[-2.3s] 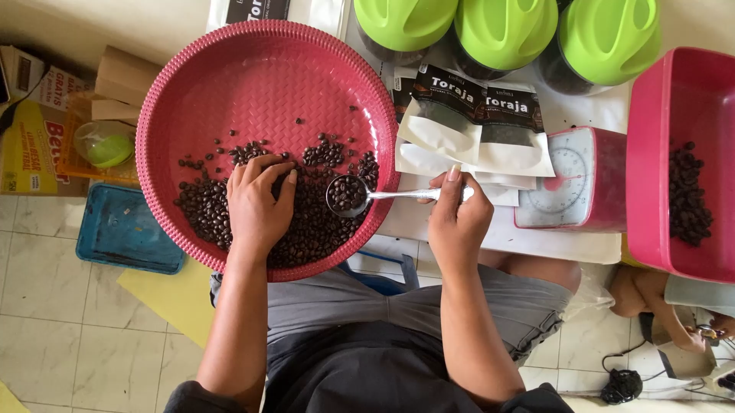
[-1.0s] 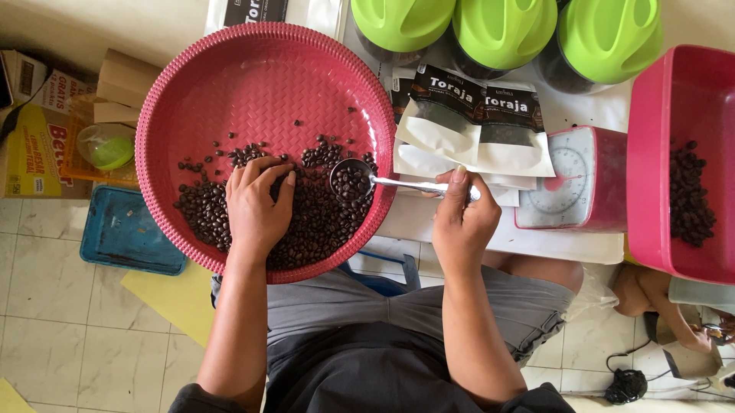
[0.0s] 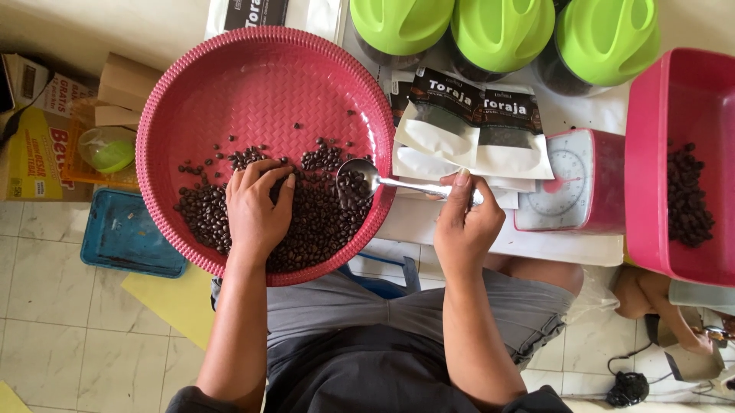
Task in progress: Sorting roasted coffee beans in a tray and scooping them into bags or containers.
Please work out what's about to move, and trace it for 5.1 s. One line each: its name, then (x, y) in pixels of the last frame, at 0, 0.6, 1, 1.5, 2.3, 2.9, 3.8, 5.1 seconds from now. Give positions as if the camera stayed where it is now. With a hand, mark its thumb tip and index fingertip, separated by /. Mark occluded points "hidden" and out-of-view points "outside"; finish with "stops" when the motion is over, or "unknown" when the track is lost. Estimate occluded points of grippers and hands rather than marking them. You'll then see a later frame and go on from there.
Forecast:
metal spoon: (394, 182) (399, 193) (521, 200) outside outside (382, 160) (358, 216) (359, 194)
left hand: (294, 178)/(292, 171) (293, 179)/(291, 171) (292, 177)/(290, 171) (284, 178)/(282, 166) (283, 180)/(280, 170) (296, 182)/(292, 172) (288, 174)/(287, 170) (268, 170)/(271, 165)
right hand: (461, 175)/(440, 184) (482, 174)/(451, 191) (651, 215)/(614, 229) outside outside (404, 176)/(397, 169) (381, 189)/(373, 209) (398, 179)/(388, 195)

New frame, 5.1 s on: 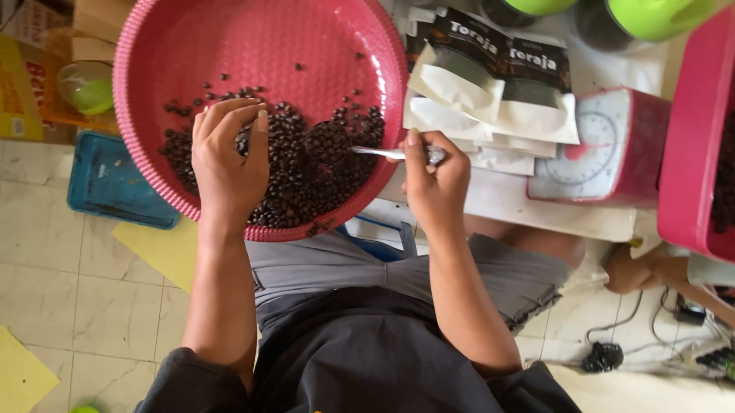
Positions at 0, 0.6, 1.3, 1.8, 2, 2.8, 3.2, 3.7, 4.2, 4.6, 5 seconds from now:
metal spoon: (365, 150) (366, 145) (369, 141) (377, 130) (377, 127) (371, 132) (371, 133) (362, 137) (369, 141) (373, 140) (380, 137)
left hand: (263, 115)/(266, 109) (317, 228)/(257, 152) (322, 184)/(267, 121) (333, 167)/(276, 105) (355, 198)/(306, 114) (285, 166)/(219, 103) (281, 195)/(209, 110) (260, 195)/(186, 122) (300, 189)/(279, 142) (299, 159)/(273, 114) (305, 152)/(281, 104)
right hand: (411, 135)/(397, 154) (409, 137)/(408, 148) (413, 132)/(410, 143) (429, 121)/(423, 134) (431, 120)/(424, 131) (424, 123)/(417, 134) (422, 125)/(416, 135) (410, 128)/(408, 138) (428, 124)/(418, 129) (433, 124)/(427, 131) (446, 123)/(436, 128)

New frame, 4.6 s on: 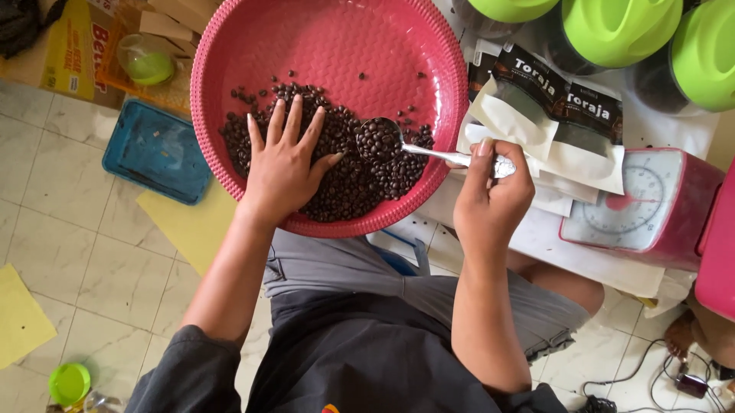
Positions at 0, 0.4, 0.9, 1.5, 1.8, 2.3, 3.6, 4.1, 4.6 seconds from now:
metal spoon: (421, 150) (429, 149) (436, 151) (439, 151) (438, 155) (446, 152) (450, 156) (598, 217) outside
left hand: (340, 158)/(323, 112) (348, 152)/(334, 103) (369, 168)/(359, 114) (370, 170)/(358, 116) (369, 168)/(358, 116) (369, 169)/(360, 117) (371, 168)/(364, 119) (396, 175)/(396, 133) (383, 171)/(387, 133)
right hand: (484, 145)/(475, 151) (497, 146)/(484, 149) (495, 141)/(487, 144) (503, 145)/(493, 150) (502, 146)/(491, 151) (507, 146)/(500, 148) (515, 147)/(502, 155) outside/(727, 263) outside

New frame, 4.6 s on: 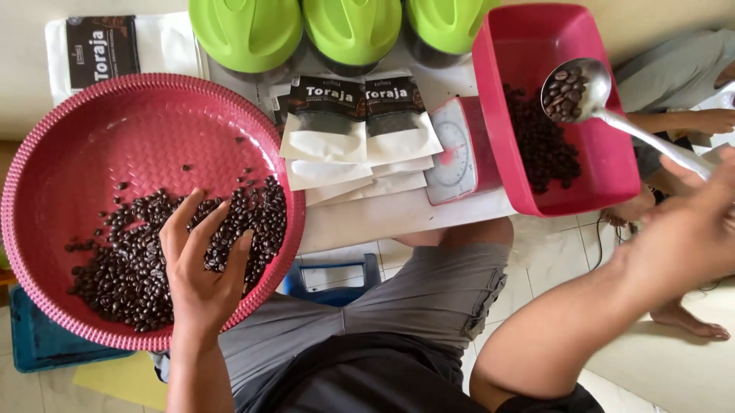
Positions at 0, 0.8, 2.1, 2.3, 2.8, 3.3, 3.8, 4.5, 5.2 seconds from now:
metal spoon: (632, 128) (665, 131) (212, 207) stops
white and black Toraja pouch: (117, 49) (117, 49) (117, 49) (117, 49) (117, 49) (108, 66) outside (79, 302) (116, 275)
left hand: (249, 237)/(229, 207) (237, 240)/(217, 213) (153, 220)/(118, 201) (127, 168)/(94, 148) (101, 93)/(84, 88) (109, 104)/(80, 97) outside (163, 275)/(134, 234) (202, 245)/(215, 251)
right hand: outside/(726, 151) outside (271, 195)/(274, 182) (201, 168)/(208, 144) (181, 99)/(214, 86) (180, 106)/(198, 79) (133, 106)/(134, 70) (206, 265)/(180, 252) (203, 301)/(182, 230)

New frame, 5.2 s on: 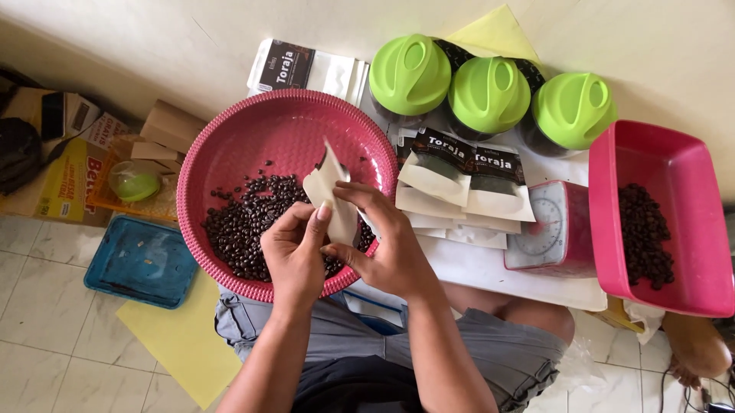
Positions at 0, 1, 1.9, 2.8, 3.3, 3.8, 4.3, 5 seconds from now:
white and black Toraja pouch: (331, 193) (326, 176) (346, 182) (329, 180) (313, 188) (301, 185) (298, 186) (289, 186)
left hand: (328, 211)/(333, 220) (333, 218)/(303, 171) (353, 209)/(355, 234) (249, 184)/(323, 168) (272, 193)/(306, 184) (300, 218)/(325, 167) (276, 223)/(288, 159) (205, 209)/(216, 146)
right hand: (322, 250)/(332, 191) (337, 236)/(323, 207) (362, 212)/(360, 222) (350, 222)/(342, 228) (372, 199)/(372, 209) (335, 269)/(327, 216) (342, 246)/(351, 280) (316, 293)/(325, 258)

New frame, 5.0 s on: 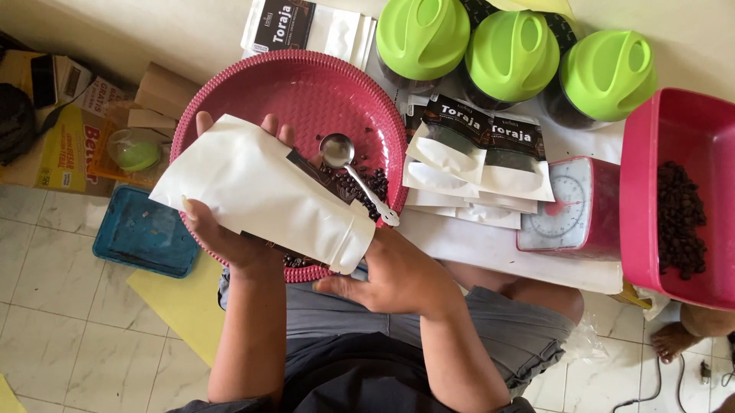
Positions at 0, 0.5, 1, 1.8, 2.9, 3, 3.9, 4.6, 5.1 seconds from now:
pink rectangular plastic tub: (682, 197) (682, 197) (682, 197) (682, 197) (631, 180) (593, 174) (416, 82) (355, 84) (326, 97)
white and black Toraja pouch: (264, 192) (279, 177) (340, 184) (455, 194) (510, 238) (480, 230) (286, 197) stops
left hand: (187, 198)/(200, 123) (292, 185)/(285, 158) (302, 192)/(285, 140) (475, 248)/(471, 114) (508, 278)/(546, 181) (482, 279)/(502, 178) (350, 221)/(285, 137) stops
right hand: (313, 288)/(323, 248) (339, 260)/(357, 256) (369, 221)/(369, 181) (707, 324)/(686, 300) (700, 305)/outside (684, 280)/(709, 243) (425, 189)/(486, 93) (356, 227)/(392, 154) (360, 247)/(381, 209)

